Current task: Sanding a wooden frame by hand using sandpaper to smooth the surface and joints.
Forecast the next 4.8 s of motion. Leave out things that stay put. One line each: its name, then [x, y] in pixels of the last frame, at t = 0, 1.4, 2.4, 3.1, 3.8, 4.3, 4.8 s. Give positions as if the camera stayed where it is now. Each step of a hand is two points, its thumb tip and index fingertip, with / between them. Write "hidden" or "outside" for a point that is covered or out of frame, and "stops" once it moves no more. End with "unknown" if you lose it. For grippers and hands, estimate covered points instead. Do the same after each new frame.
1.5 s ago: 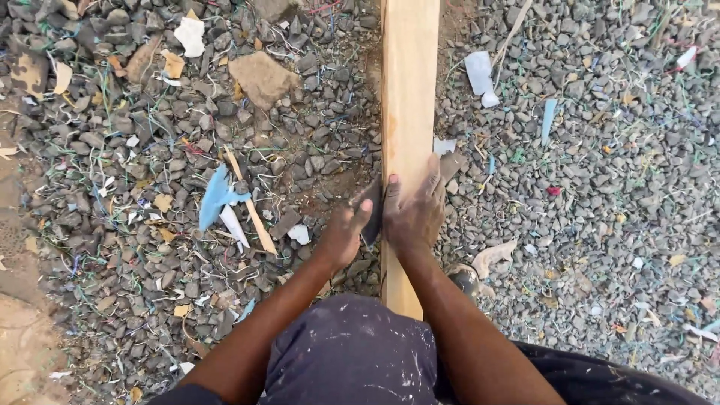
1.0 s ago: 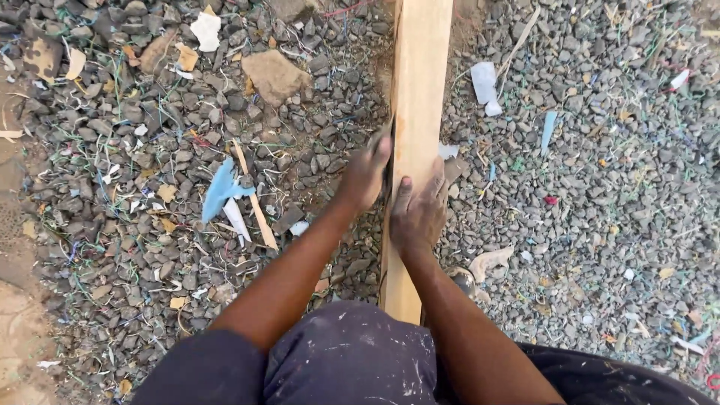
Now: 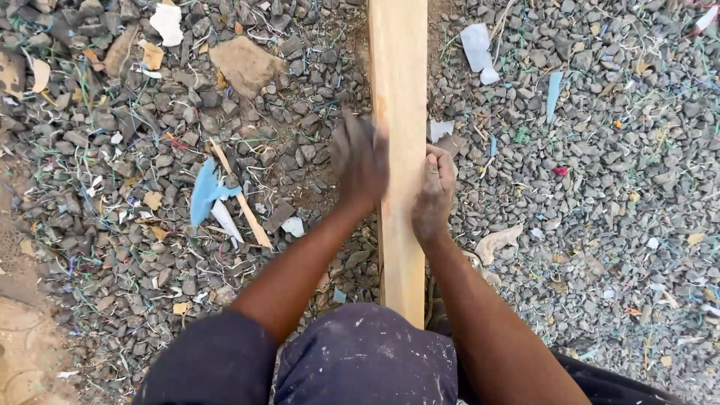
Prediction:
dark gray folded sandpaper: [364, 144] [337, 191] [378, 221] [384, 163] [380, 225] [382, 201] [386, 173]
left hand: [379, 128]/[345, 107] [348, 162]/[300, 140] [390, 188]/[365, 190] [403, 130]/[366, 116] [397, 203]/[364, 193] [407, 177]/[371, 164] [401, 143]/[367, 133]

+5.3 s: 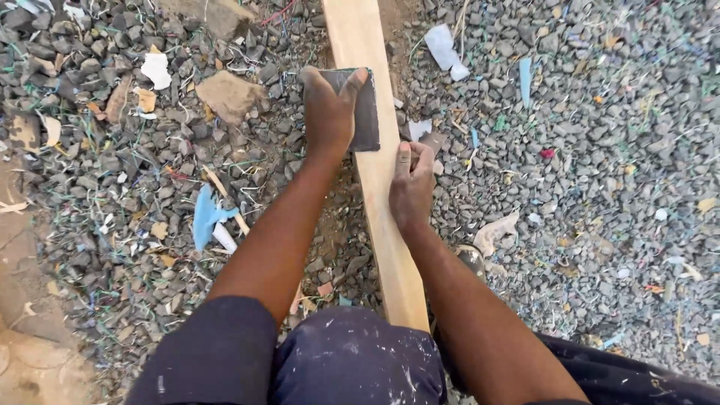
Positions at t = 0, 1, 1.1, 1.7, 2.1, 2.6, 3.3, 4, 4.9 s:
dark gray folded sandpaper: [354, 109] [349, 128] [356, 156] [367, 217] [369, 175] [373, 164] [375, 179] [370, 199] [353, 117]
left hand: [364, 70]/[330, 75] [365, 95]/[329, 87] [372, 134]/[340, 127] [377, 190]/[350, 180] [362, 138]/[349, 138] [361, 121]/[340, 118] [378, 141]/[343, 131] [366, 169]/[345, 170] [357, 88]/[326, 87]

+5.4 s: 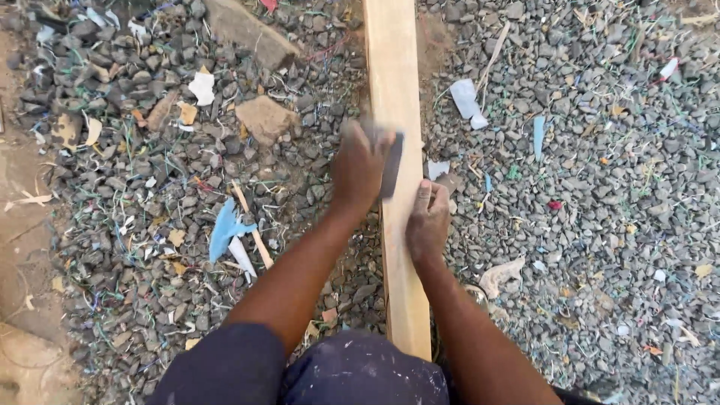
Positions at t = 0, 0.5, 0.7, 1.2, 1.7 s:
dark gray folded sandpaper: [386, 162] [391, 133] [393, 190] [462, 207] [439, 251]
left hand: [395, 133]/[363, 131] [403, 99]/[367, 99] [388, 154]/[368, 165] [413, 149]/[410, 145] [397, 127]/[352, 127]
right hand: [427, 181]/[420, 188] [429, 182]/[424, 187] [432, 186]/[423, 187] [472, 193]/[474, 192] [458, 207]/[424, 211]

